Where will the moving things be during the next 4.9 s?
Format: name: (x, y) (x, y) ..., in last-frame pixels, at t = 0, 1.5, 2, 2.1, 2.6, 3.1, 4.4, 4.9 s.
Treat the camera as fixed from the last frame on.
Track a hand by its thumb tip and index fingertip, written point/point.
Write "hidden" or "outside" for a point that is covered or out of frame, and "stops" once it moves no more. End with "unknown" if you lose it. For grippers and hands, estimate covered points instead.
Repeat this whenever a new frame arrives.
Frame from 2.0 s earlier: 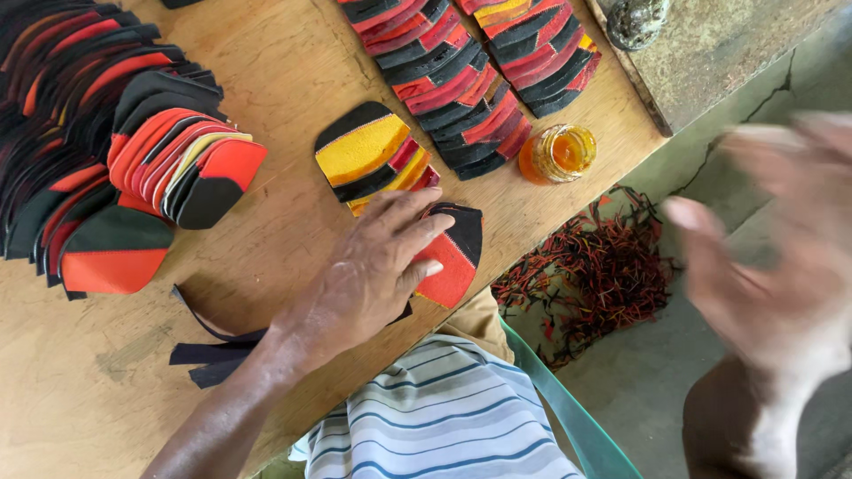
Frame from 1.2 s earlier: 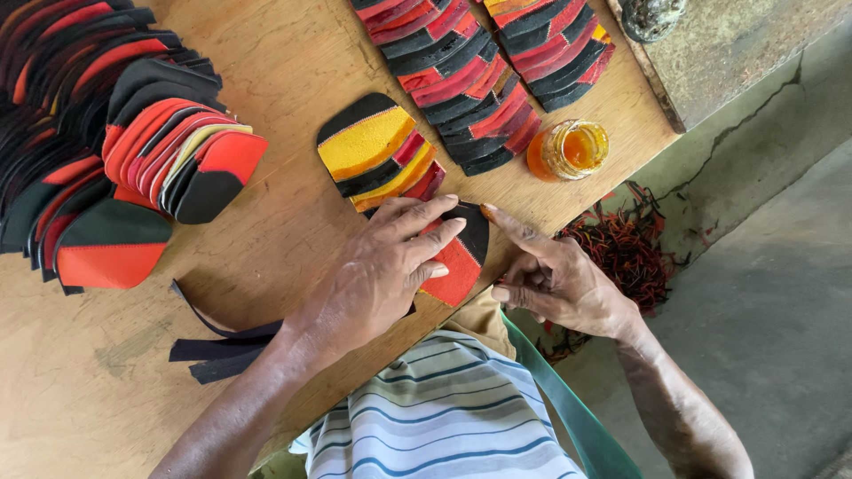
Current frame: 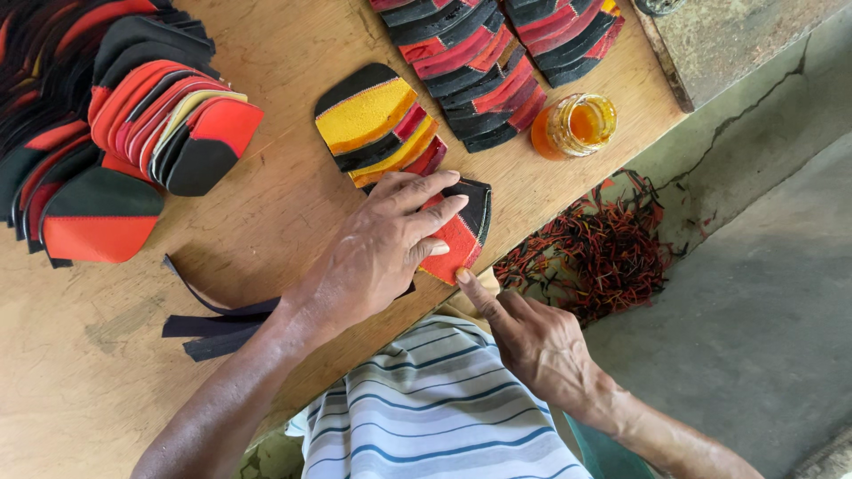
red and black leather piece: (450, 230) (448, 229) (451, 228) (450, 228) (449, 229) (449, 229) (355, 99) (343, 85)
left hand: (443, 249)/(461, 202) (437, 254)/(460, 204) (440, 253)/(460, 204) (442, 254)/(461, 202) (439, 253)/(460, 204) (439, 251)/(459, 202) (354, 112)/(322, 35) (342, 91)/(350, 49)
right hand: (496, 320)/(465, 270) (518, 264)/(508, 198) (504, 300)/(501, 234) (505, 284)/(493, 222) (493, 316)/(471, 269) (477, 321)/(458, 275) (520, 246)/(540, 180) (527, 254)/(555, 182)

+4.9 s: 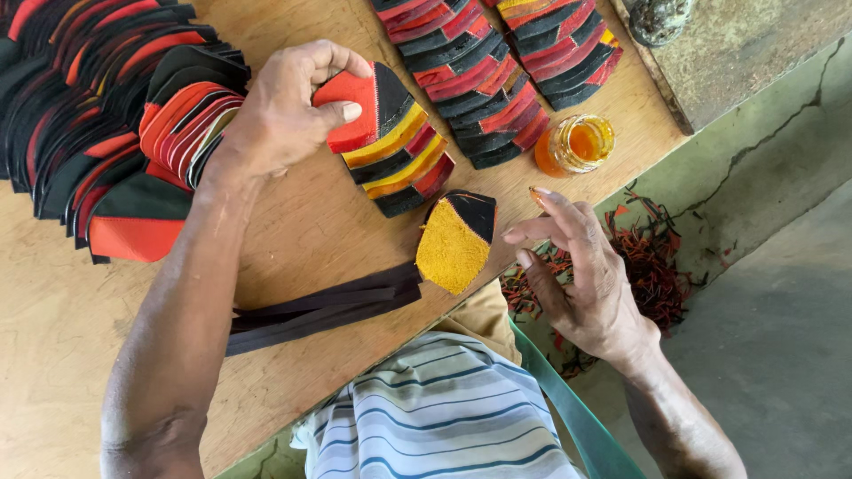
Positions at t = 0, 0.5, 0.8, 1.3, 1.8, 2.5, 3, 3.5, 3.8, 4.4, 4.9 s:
left hand: (358, 111)/(366, 75) (356, 116)/(359, 86) (349, 99)/(366, 80) (442, 233)/(456, 192) (432, 285)/(454, 214) (437, 256)/(460, 214) stops
right hand: (523, 259)/(545, 190) (518, 346)/(522, 302) (530, 338)/(539, 283) (588, 206)/(595, 141) (592, 189)/(590, 130) (602, 253)/(640, 232) (505, 271)/(496, 192) (498, 292)/(488, 211) (490, 313)/(481, 242) (510, 302)/(490, 259) (495, 321)/(455, 278)

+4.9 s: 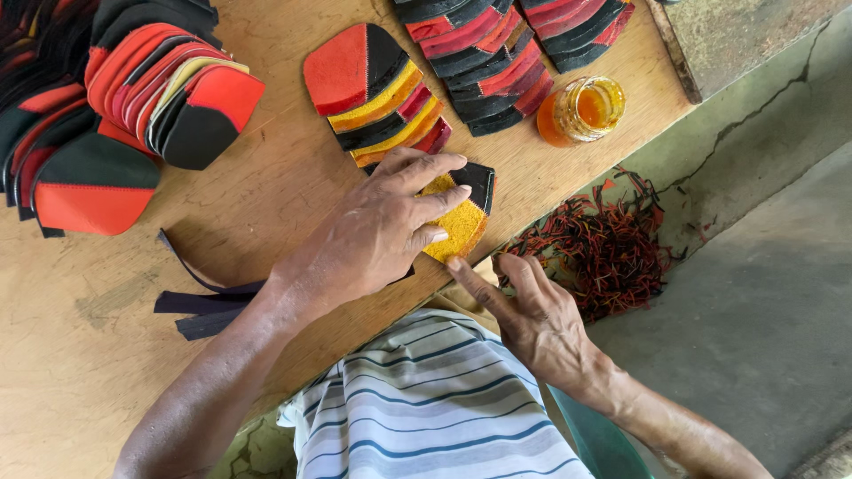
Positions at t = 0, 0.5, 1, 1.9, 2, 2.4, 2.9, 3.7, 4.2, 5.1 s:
yellow and black leather piece: (453, 213) (452, 213) (452, 211) (454, 214) (453, 214) (453, 212) (457, 239) (342, 61) (349, 41) (337, 42)
left hand: (440, 240)/(465, 192) (439, 240)/(467, 194) (438, 239)/(467, 195) (436, 241)/(464, 195) (439, 239)/(465, 193) (434, 234)/(453, 179) (439, 238)/(464, 222) (351, 58)/(345, 34) (352, 52)/(347, 9) (354, 60)/(353, 12)
right hand: (495, 306)/(457, 263) (545, 232)/(507, 176) (531, 255)/(495, 224) (499, 271)/(483, 222) (492, 289)/(472, 246) (526, 279)/(505, 250) (557, 190)/(562, 120) (526, 204)/(533, 142) (555, 196)/(579, 136) (610, 164)/(616, 104)

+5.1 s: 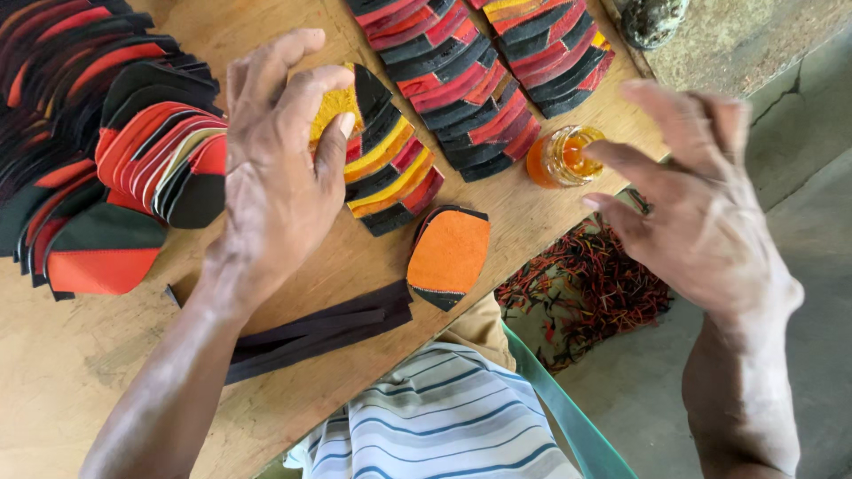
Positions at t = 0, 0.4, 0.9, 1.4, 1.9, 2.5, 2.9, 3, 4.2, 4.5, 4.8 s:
orange leather piece with black tip: (449, 257) (449, 257) (434, 262) (434, 263) (433, 259) (434, 260) (432, 259) (432, 260) (438, 257) (440, 253) (446, 275)
left hand: (345, 128)/(341, 92) (422, 264)/(431, 219) (425, 311)/(451, 241) (430, 319)/(451, 238) (430, 279)/(451, 236) (432, 280)/(450, 235) (427, 279)/(449, 236) (428, 280)/(450, 237) (429, 275)/(447, 220) (425, 270)/(443, 208) (432, 279)/(450, 257)
right hand: (589, 210)/(588, 158) (635, 209)/(670, 172) (502, 305)/(495, 205) (497, 310)/(482, 216) (493, 334)/(472, 264) (493, 326)/(471, 272) (513, 321)/(473, 287) (532, 301)/(493, 257) (515, 309)/(479, 265) (504, 321)/(473, 297) (521, 253)/(498, 188)

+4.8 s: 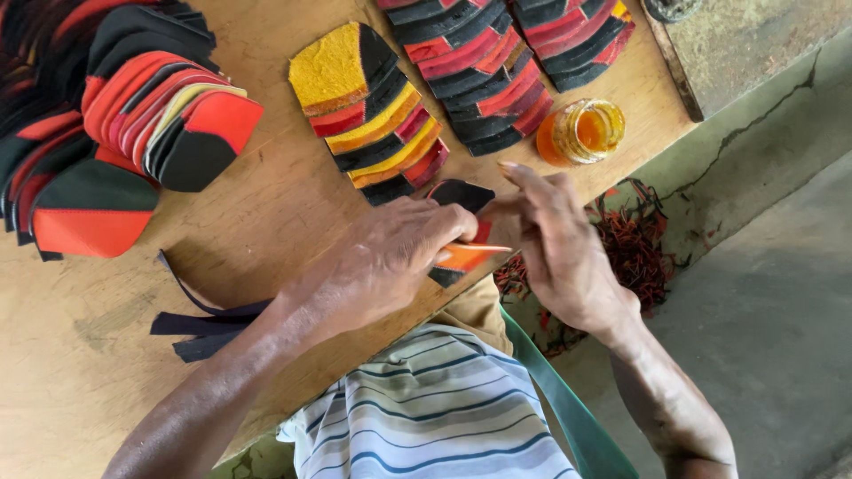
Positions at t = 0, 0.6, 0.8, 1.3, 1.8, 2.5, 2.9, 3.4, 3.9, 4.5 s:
orange leather piece with black tip: (459, 251) (351, 46) (337, 37) (347, 45) (333, 43) stops
red and black leather piece: (462, 217) (462, 217) (462, 217) (462, 217) (462, 217) (441, 228) stops
left hand: (441, 257)/(462, 235) (346, 55)/outside (328, 49)/outside (333, 57)/(327, 2) (348, 83)/(347, 38) (427, 279)/(442, 215) (430, 255)/(444, 214) stops
right hand: (532, 235)/(515, 165) (531, 208)/(528, 152) (542, 206)/(543, 150) (593, 188)/(628, 111) (581, 192)/(584, 136) (581, 268)/(647, 192) (495, 286)/(499, 183) (489, 287)/(489, 184) (473, 319)/(476, 236) (494, 304)/(490, 242)

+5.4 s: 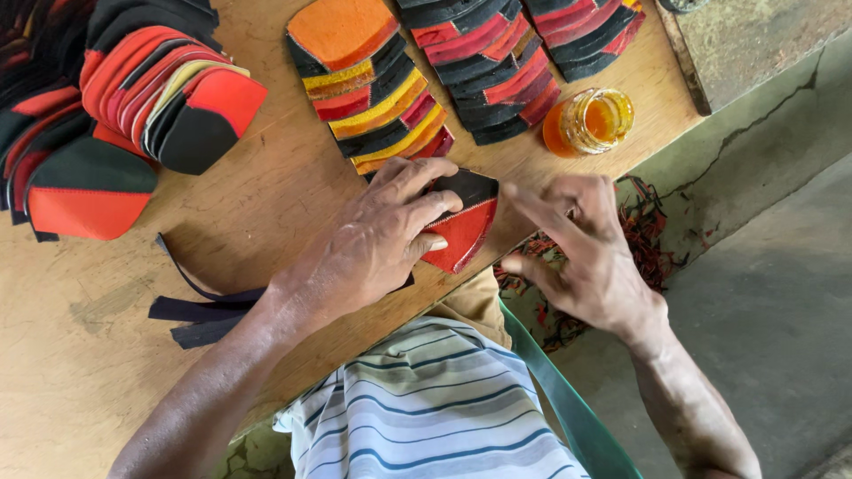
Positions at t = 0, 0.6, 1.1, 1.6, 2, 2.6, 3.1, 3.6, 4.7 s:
red and black leather piece: (457, 220) (457, 218) (451, 229) (478, 262) (497, 299) (372, 114) (338, 10) stops
left hand: (439, 250)/(455, 209) (434, 243)/(456, 166) (441, 237)/(452, 208) (487, 266)/(514, 243) (499, 306)/(554, 285) (399, 130)/(397, 83) (353, 5)/outside outside (544, 393)/(574, 367)
right hand: (502, 273)/(510, 200) (510, 307)/(483, 266) (463, 104)/(461, 46) outside outside outside (457, 72)/(449, 7) (446, 58)/outside (381, 3)/outside

